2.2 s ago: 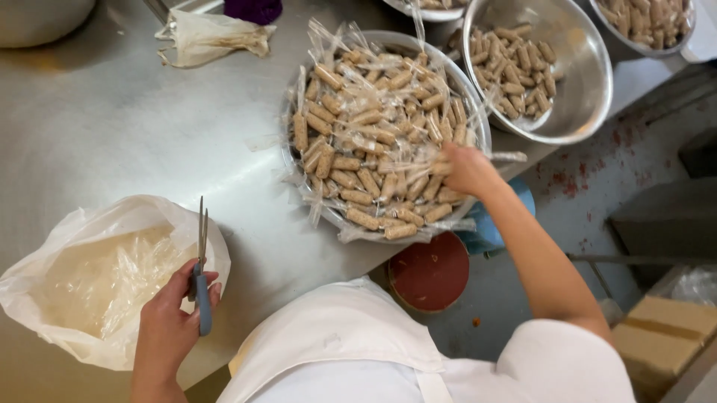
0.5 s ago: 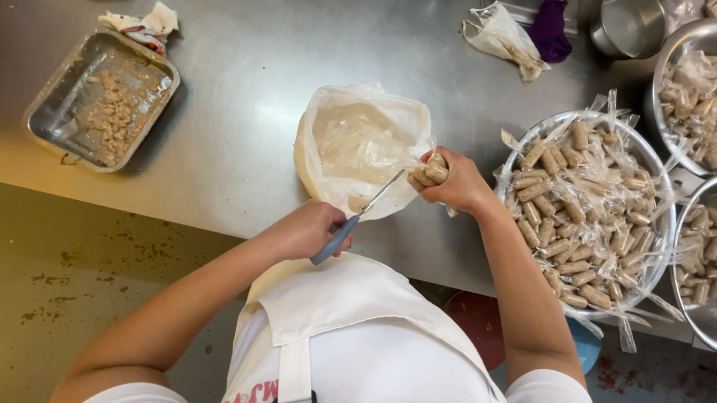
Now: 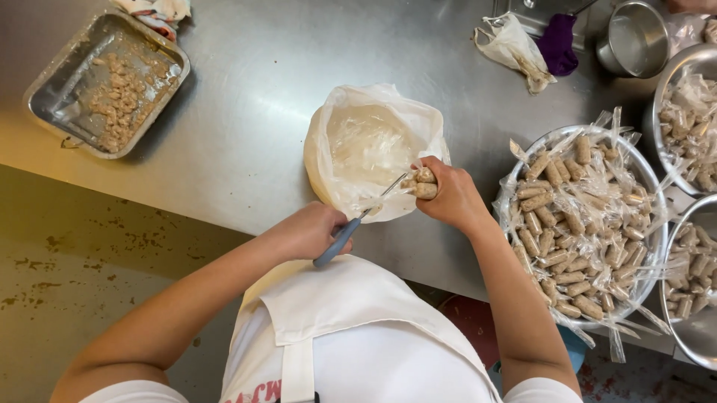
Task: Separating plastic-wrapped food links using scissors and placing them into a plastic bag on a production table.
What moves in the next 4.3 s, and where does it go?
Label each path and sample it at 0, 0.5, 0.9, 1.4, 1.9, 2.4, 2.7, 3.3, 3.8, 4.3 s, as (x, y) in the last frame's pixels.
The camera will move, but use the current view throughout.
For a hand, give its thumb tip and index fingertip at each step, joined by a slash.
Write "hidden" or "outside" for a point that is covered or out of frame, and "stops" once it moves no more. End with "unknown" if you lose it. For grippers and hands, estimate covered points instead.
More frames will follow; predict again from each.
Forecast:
scissors with blue-gray handles: (358, 219) (359, 216) (358, 218) (354, 215) (393, 226) (395, 212) (390, 216) (386, 216) (384, 210) (380, 204)
bunch of wrapped sausage links: (422, 184) (416, 185) (420, 170) (402, 185) (468, 127) (458, 137) (459, 135) (452, 138) (451, 140) (443, 147)
left hand: (354, 248)/(341, 243) (353, 245)/(344, 235) (349, 249)/(348, 246) (351, 243)/(346, 238) (397, 255)/(395, 265) (404, 234)/(400, 245) (394, 242)/(390, 249) (389, 244)/(383, 249) (388, 237)/(385, 245) (387, 226)/(384, 235)
right hand: (424, 201)/(415, 170) (420, 203)/(410, 169) (425, 186)/(425, 158) (418, 188)/(414, 179) (467, 122)/(463, 110) (450, 131)/(452, 115) (461, 126)/(458, 115) (451, 131)/(450, 117) (456, 131)/(450, 120) (447, 137)/(443, 129)

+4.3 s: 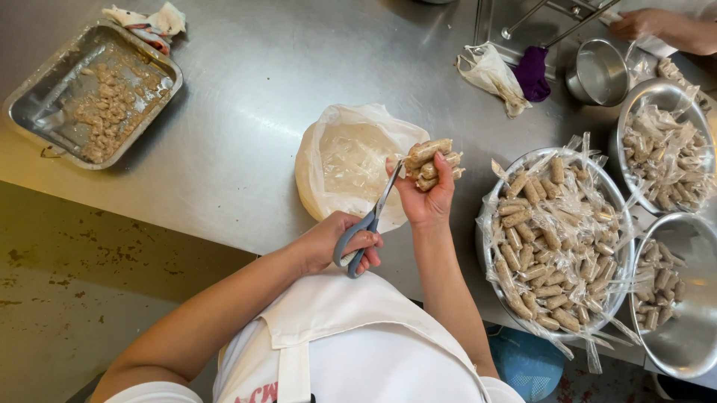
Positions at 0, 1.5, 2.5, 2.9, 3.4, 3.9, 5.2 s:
scissors with blue-gray handles: (373, 216) (327, 196) (461, 225) (457, 219) (457, 224) (456, 234) (451, 223)
bunch of wrapped sausage links: (432, 163) outside hidden hidden hidden hidden hidden
bunch of wrapped sausage links: hidden hidden (600, 255) (655, 255) (625, 257) (614, 253) (603, 254)
left hand: (381, 237)/(377, 247) (332, 212)/(333, 217) (469, 239)/(459, 246) (465, 234)/(456, 241) (465, 241)/(456, 245) (461, 252)/(451, 253) (458, 240)/(449, 240)
right hand: (436, 154)/(432, 147) outside/(696, 298) (590, 260)/(600, 253) (647, 257)/(659, 252) (620, 260)/(625, 259) (610, 249)/(620, 260) (594, 247)/(599, 250)

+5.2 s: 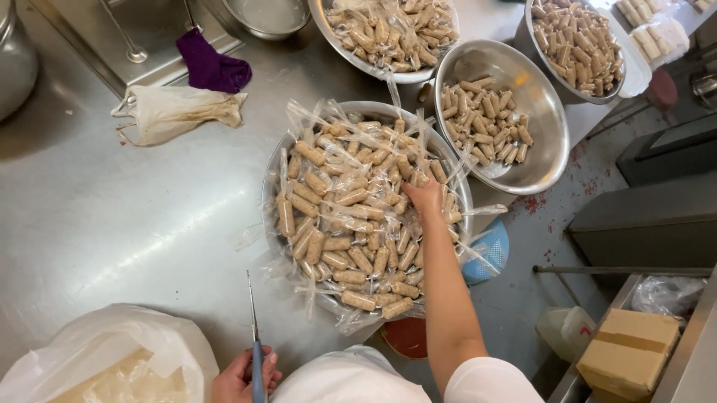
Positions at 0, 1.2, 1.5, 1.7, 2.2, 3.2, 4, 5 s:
scissors with blue-gray handles: (255, 343) (242, 328) (244, 331) (256, 335) (248, 359) outside outside outside
bunch of wrapped sausage links: (417, 182) (422, 166) (405, 168) (406, 173) (454, 163) (431, 199) outside (140, 390)
left hand: (275, 354)/(273, 354) (259, 338)/(257, 338) (262, 342)/(259, 345) (271, 350)/(267, 347) (267, 377)/(262, 369) outside outside outside
right hand: (404, 186)/(413, 178) (407, 179)/(412, 159) (396, 179)/(404, 159) (395, 182)/(418, 166) (434, 174)/(448, 155) (419, 200)/(423, 189) outside (156, 377)/(127, 379)

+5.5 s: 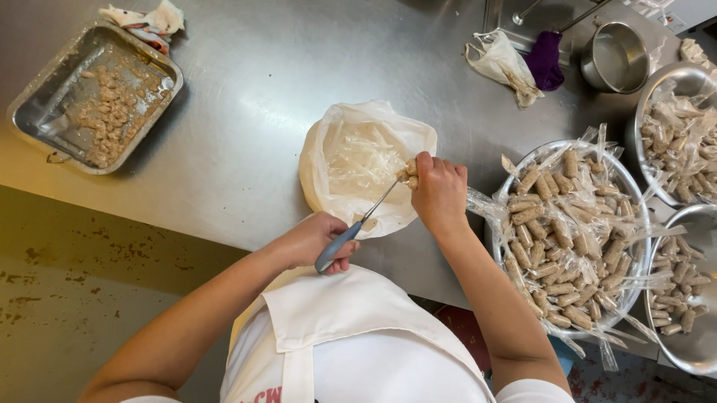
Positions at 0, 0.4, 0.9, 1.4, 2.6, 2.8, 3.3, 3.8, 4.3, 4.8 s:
scissors with blue-gray handles: (360, 223) (352, 223) (396, 244) (389, 230) (379, 226) (377, 222) (374, 224) (342, 206) (359, 99) (363, 79)
bunch of wrapped sausage links: (411, 174) (402, 189) (464, 144) (458, 153) (439, 164) (432, 166) (433, 176) (694, 255) hidden hidden
left hand: (357, 250)/(353, 254) (354, 245)/(350, 252) (398, 271)/(396, 281) (392, 252)/(394, 267) (384, 250)/(380, 257) (385, 244)/(379, 252) (382, 242)/(379, 256) (346, 223)/(349, 235) (339, 124)/(348, 97) (366, 110)/(358, 77)
right hand: (423, 180)/(423, 171) (417, 194)/(413, 187) (460, 137)/(461, 126) (448, 151)/(465, 139) (444, 154)/(438, 152) (433, 157)/(430, 156) (427, 165)/(437, 162) outside (365, 168)/(360, 144) (396, 176)/(390, 157)

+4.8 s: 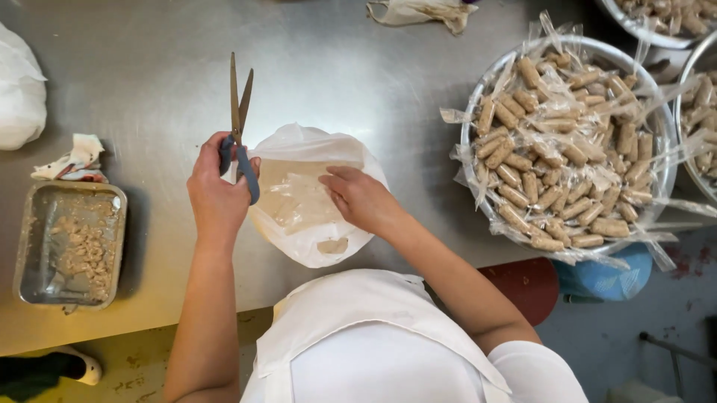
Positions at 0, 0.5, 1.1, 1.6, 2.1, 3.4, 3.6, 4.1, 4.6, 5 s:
scissors with blue-gray handles: (236, 137) (269, 165) (286, 206) (343, 212) (387, 217) (378, 252) (373, 260) (332, 252) (325, 257) (335, 261)
bunch of wrapped sausage links: hidden hidden hidden (527, 143) (557, 241) (562, 194) (458, 184) (382, 191) (374, 190) (367, 185)
left hand: (258, 162)/(231, 137) (281, 192)/(264, 156) (307, 220)/(293, 196) (356, 228)/(343, 200) (393, 235)/(388, 210) (394, 283)/(381, 258) (389, 293)/(372, 272) (339, 281)/(329, 274) (335, 283)/(327, 285) (345, 290)/(333, 282)
right hand: (334, 197)/(322, 180) (383, 169)/(370, 152) (603, 189)/(601, 169) (516, 164)/(528, 135) (563, 260)/(564, 245) (543, 184)/(550, 189) (433, 207)/(439, 176) (383, 213)/(372, 182) (388, 206)/(375, 185) (375, 195)/(373, 181)

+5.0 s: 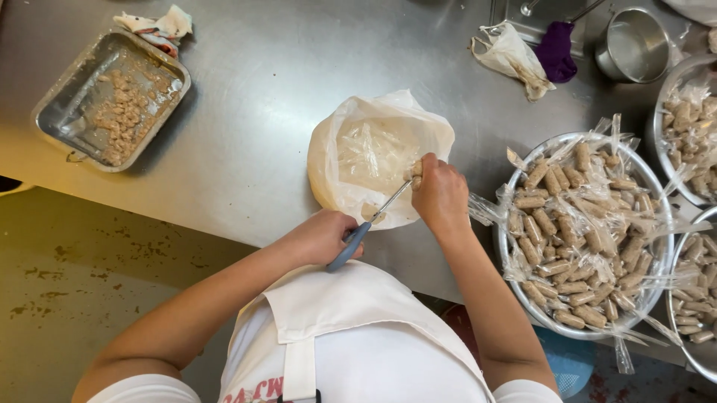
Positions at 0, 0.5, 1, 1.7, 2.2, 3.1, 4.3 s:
scissors with blue-gray handles: (367, 225) (366, 224) (365, 223) (354, 222) (343, 205) (382, 224) (377, 219)
bunch of wrapped sausage links: (419, 175) (415, 176) (421, 174) (410, 187) (439, 176) (460, 146) (442, 164)
left hand: (368, 253)/(354, 244) (366, 249)/(363, 255) (366, 249)/(360, 254) (354, 248)/(347, 248) (344, 229)/(345, 232) (386, 244)/(384, 253) (382, 238)/(378, 249)
right hand: (421, 187)/(427, 173) (419, 189)/(424, 176) (425, 187)/(429, 168) (423, 189)/(417, 178) (435, 193)/(435, 170) (458, 139)/(462, 128) (441, 156)/(441, 146)

